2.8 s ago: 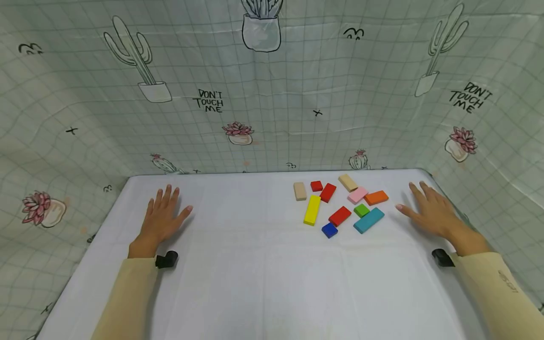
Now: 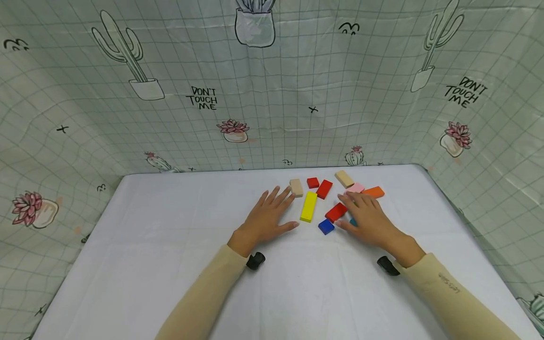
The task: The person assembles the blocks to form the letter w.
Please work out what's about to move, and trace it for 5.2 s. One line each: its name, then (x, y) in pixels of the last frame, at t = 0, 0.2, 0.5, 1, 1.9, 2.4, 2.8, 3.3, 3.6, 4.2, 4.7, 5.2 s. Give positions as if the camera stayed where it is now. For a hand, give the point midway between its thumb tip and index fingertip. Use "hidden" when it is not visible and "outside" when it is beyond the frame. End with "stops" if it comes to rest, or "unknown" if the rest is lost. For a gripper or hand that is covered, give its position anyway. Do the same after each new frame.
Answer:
long yellow block: (309, 207) (309, 207) (309, 207) (309, 207) (309, 206) (310, 206) (310, 206) (309, 207) (305, 206) (277, 207) (256, 210) (248, 216)
left hand: (298, 208) (302, 209) (306, 208) (312, 209) unknown

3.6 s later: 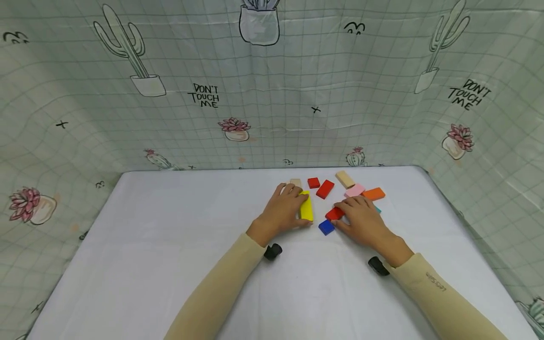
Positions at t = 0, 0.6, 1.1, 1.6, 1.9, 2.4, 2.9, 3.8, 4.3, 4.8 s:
long yellow block: (306, 206) (278, 207) (256, 209) (248, 215) (249, 218) stops
left hand: (311, 209) (284, 209) (262, 211) (254, 219) stops

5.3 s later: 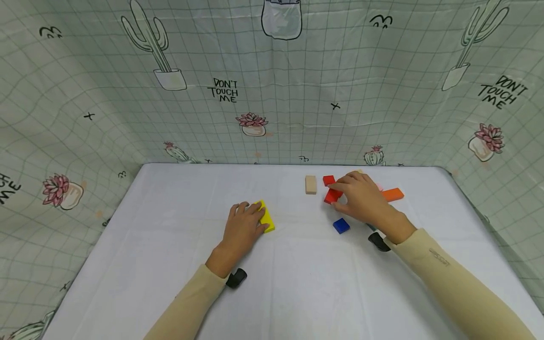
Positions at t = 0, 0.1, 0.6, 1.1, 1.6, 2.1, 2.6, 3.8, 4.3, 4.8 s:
red rectangular block: (333, 195) (329, 194) (307, 189) (283, 187) (269, 187) (259, 189) (258, 192) stops
right hand: (333, 195) (330, 193) (308, 190) (283, 187) (269, 188) (260, 189) (259, 192) (257, 193) (262, 191) (288, 192)

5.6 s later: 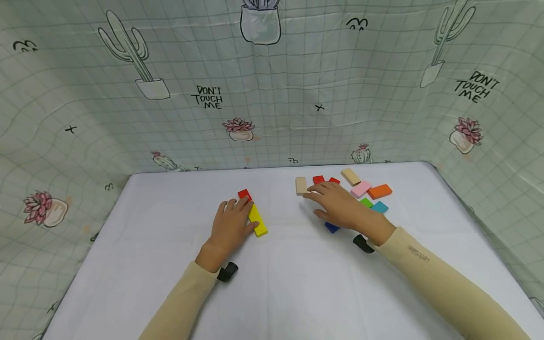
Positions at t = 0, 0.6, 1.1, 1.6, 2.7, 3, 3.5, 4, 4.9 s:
blue square block: (332, 228) (332, 228) (333, 227) (314, 230) (277, 234) stops
right hand: (310, 204) (326, 223) (331, 227) (314, 230) (276, 234) (274, 235) (275, 234) (274, 234) (302, 194)

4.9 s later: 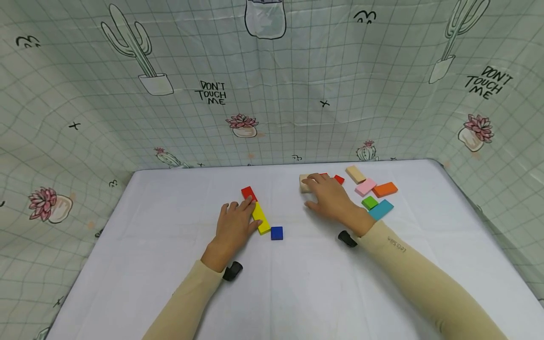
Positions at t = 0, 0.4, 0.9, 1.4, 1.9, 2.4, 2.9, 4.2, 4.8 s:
plain wooden block: (304, 183) (304, 183) (305, 183) (305, 184) (303, 190) (296, 207) (290, 215) stops
right hand: (306, 192) (307, 183) (305, 183) (306, 184) (305, 190) (298, 206) (292, 214) (291, 218) (320, 193)

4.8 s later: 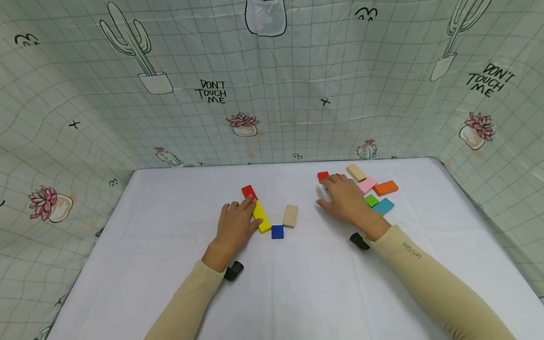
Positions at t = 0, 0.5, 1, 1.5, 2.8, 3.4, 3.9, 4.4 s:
red rectangular block: (339, 176) (335, 182) (335, 183) (332, 186) (300, 195) (298, 194) stops
right hand: (321, 192) (337, 183) (337, 184) (335, 186) (305, 194) (302, 194) stops

